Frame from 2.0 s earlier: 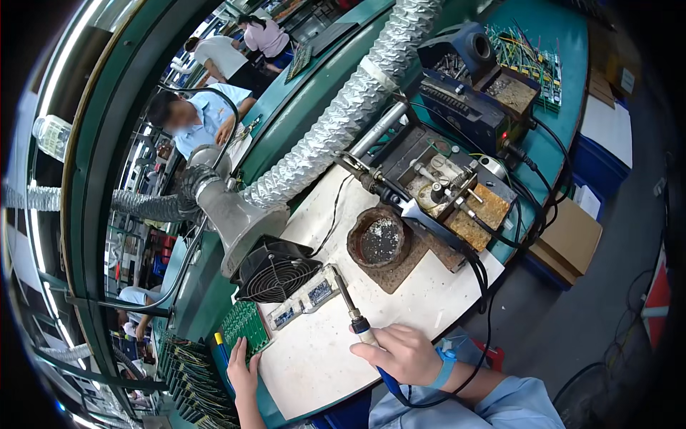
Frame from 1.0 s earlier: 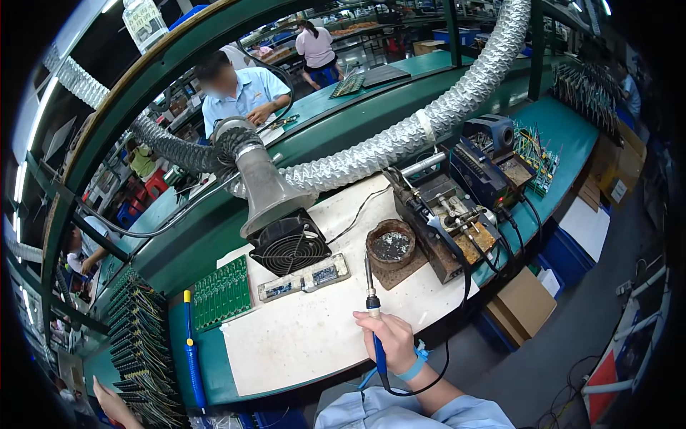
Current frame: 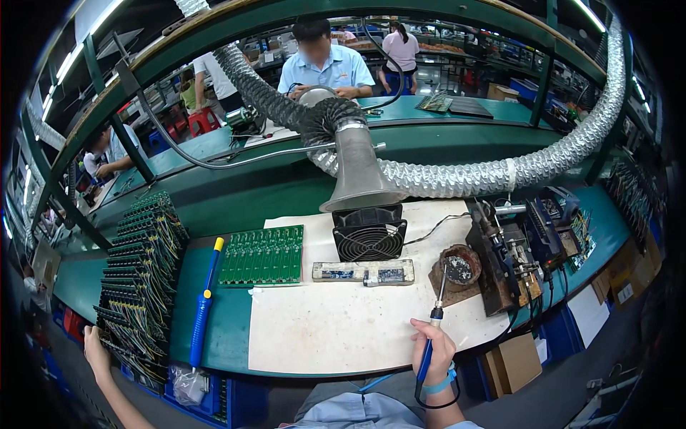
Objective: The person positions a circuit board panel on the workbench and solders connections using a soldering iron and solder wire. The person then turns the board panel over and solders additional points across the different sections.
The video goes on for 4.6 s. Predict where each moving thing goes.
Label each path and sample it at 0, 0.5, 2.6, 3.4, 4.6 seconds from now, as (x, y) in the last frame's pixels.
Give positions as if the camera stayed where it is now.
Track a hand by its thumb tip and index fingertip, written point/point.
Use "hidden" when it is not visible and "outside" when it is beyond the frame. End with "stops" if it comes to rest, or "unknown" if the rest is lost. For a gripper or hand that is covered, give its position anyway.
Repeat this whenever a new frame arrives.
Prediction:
blue-handled soldering iron: (435, 323) hidden (451, 318) (454, 322) (434, 320)
green circuit board panel: hidden hidden hidden (367, 354) (348, 343)

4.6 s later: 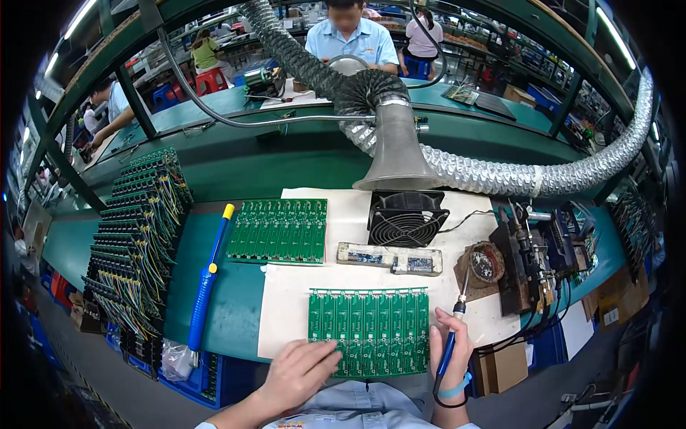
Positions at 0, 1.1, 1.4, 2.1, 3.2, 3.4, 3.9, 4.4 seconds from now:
blue-handled soldering iron: (458, 316) (460, 312) (458, 311) (435, 346) (463, 334) (479, 311) (473, 322) (487, 313)
green circuit board panel: (369, 332) (385, 312) (385, 310) (372, 311) (383, 314) (378, 317) (385, 310) (388, 297)
thin solder wire: hidden hidden hidden hidden (370, 356) (316, 320) (323, 332) (319, 317)
left hand: (325, 363)/(331, 350) (335, 325)/(332, 306) (337, 322)/(335, 305) (373, 369)/(377, 362) (359, 362)/(365, 354) (318, 331)/(316, 329) (321, 332)/(320, 333) (319, 322)/(317, 322)
right hand: (436, 331)/(443, 320) (439, 315)/(446, 306) (441, 315)/(446, 306) (398, 373)/(420, 358) (424, 354)/(445, 344) (453, 329)/(467, 315) (435, 334)/(449, 320) (455, 325)/(466, 312)

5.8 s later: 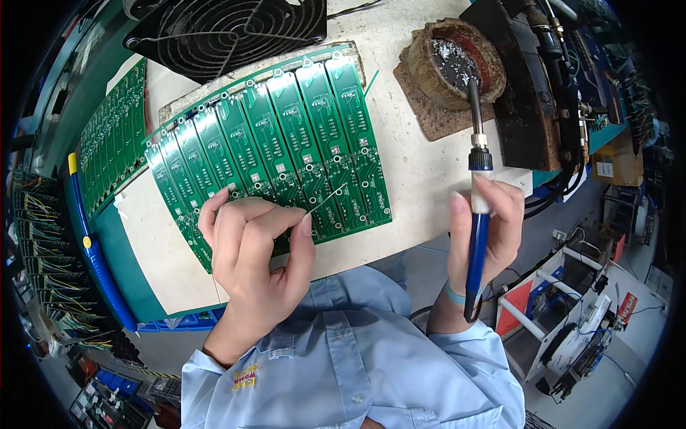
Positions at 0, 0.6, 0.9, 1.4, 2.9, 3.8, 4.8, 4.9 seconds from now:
blue-handled soldering iron: (480, 180) (616, 248) (637, 186) (630, 144) (392, 277) (386, 278) (374, 277) (369, 275)
thin solder wire: (311, 211) (299, 220) (297, 216) (299, 217) (298, 204) (299, 201) (295, 199) (293, 199)
left hand: (297, 221)/(299, 217) (292, 233)/(294, 234) (282, 230)/(285, 232) (284, 229)/(286, 234) (286, 220)/(287, 215) (288, 214)/(287, 209) (285, 213)/(284, 207) (283, 214)/(282, 208)
right hand: (476, 225)/(492, 209) (624, 268)/(621, 258) (647, 197)/(639, 193) (627, 136)/(626, 138) (387, 292)/(397, 286) (381, 293)/(390, 288) (374, 298)/(376, 290) (371, 294)/(374, 287)

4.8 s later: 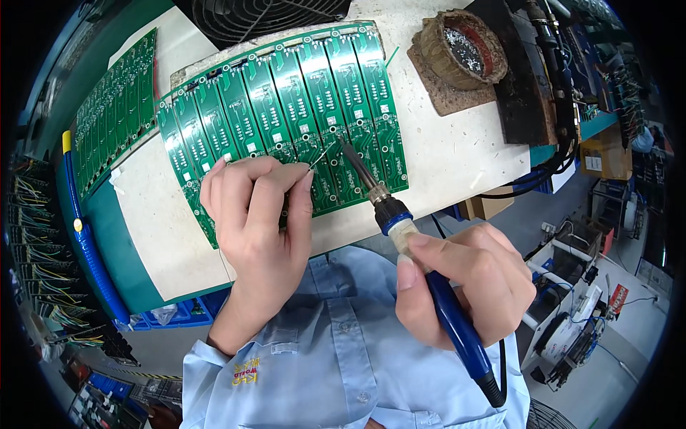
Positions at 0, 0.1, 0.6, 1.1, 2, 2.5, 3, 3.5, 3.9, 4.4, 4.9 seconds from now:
blue-handled soldering iron: (403, 234) (399, 231) (401, 235) (407, 238) (539, 163) (418, 266) (402, 253) (384, 253) (383, 257) (398, 245) (506, 149)
left hand: (300, 182)/(302, 174) (298, 182)/(300, 174) (301, 178)/(306, 169) (302, 179)/(307, 169) (304, 183)/(311, 170) (307, 189)/(313, 175) (309, 188)/(316, 174) (310, 186)/(317, 172) (310, 186)/(317, 172) (306, 181)/(310, 170) (306, 187)/(309, 173)
right hand: (403, 257)/(408, 245) (400, 253)/(406, 241) (404, 258)/(410, 247) (411, 263)/(423, 241) (522, 190)/(538, 169) (418, 284)/(424, 263) (399, 268)/(400, 251) (376, 276)/(381, 252) (383, 273)/(385, 258) (394, 272)/(409, 241) (493, 178)/(517, 151)

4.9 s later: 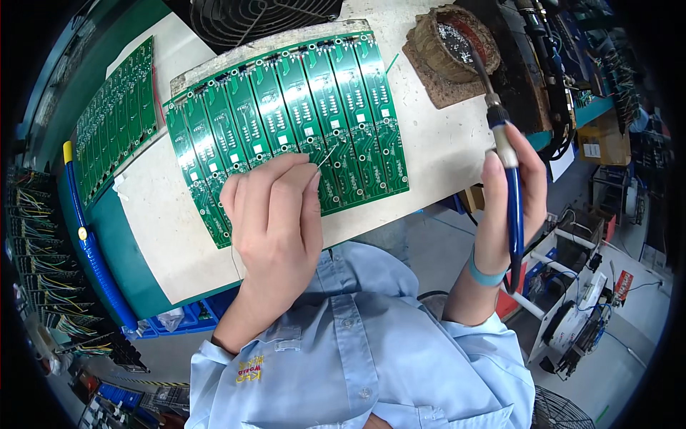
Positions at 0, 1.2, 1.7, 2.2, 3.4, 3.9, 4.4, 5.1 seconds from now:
blue-handled soldering iron: (503, 137) (418, 239) (418, 237) (429, 226) (463, 234) (452, 222) (446, 227) (502, 162)
thin solder wire: (320, 166) (350, 156) (351, 155) (346, 157) (343, 161) (344, 159) (346, 169) (349, 184)
left hand: (309, 182)/(312, 168) (335, 174)/(342, 159) (337, 175)/(341, 158) (327, 173)/(335, 160) stops
right hand: (492, 165)/(514, 139) (407, 246)/(413, 235) (411, 248)/(416, 235) (427, 236)/(433, 229) (461, 242)/(466, 227) (448, 233)/(454, 216) (442, 236)/(446, 223) (490, 191)/(503, 165)

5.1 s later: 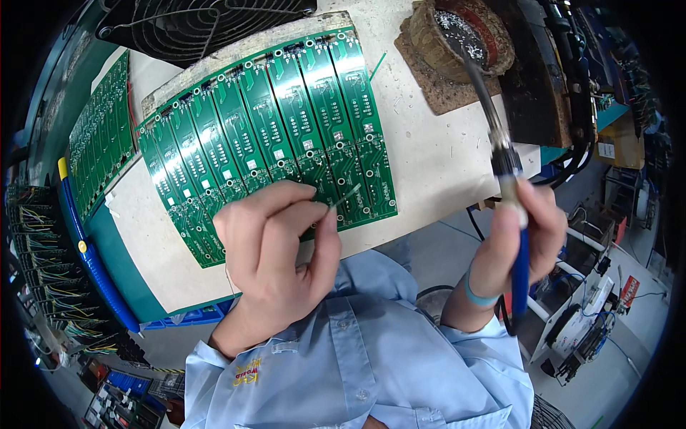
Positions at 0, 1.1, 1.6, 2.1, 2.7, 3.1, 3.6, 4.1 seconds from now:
blue-handled soldering iron: (510, 187) (470, 271) (523, 183) (461, 182) (446, 299) (232, 317) (144, 400) (161, 424)
green circuit board panel: (270, 144) (270, 144) (270, 144) (270, 144) (243, 204) (184, 253) (172, 218) (169, 209)
thin solder wire: (333, 206) (356, 223) (358, 222) (368, 285) (255, 335) (196, 382) hidden hidden
left hand: (322, 214)/(325, 208) (347, 226)/(341, 229) (348, 225)/(345, 227) (346, 275)/(341, 277) (285, 305)/(290, 286) (198, 356)/(189, 346) (153, 343)/(155, 330) (168, 355)/(178, 362)
right hand: (493, 220)/(511, 190) (465, 269)/(474, 251) (517, 205)/(518, 188) (411, 204)/(423, 185) (371, 299)/(391, 322) (256, 315)/(230, 352) (199, 335)/(176, 376) (202, 344)/(188, 404)

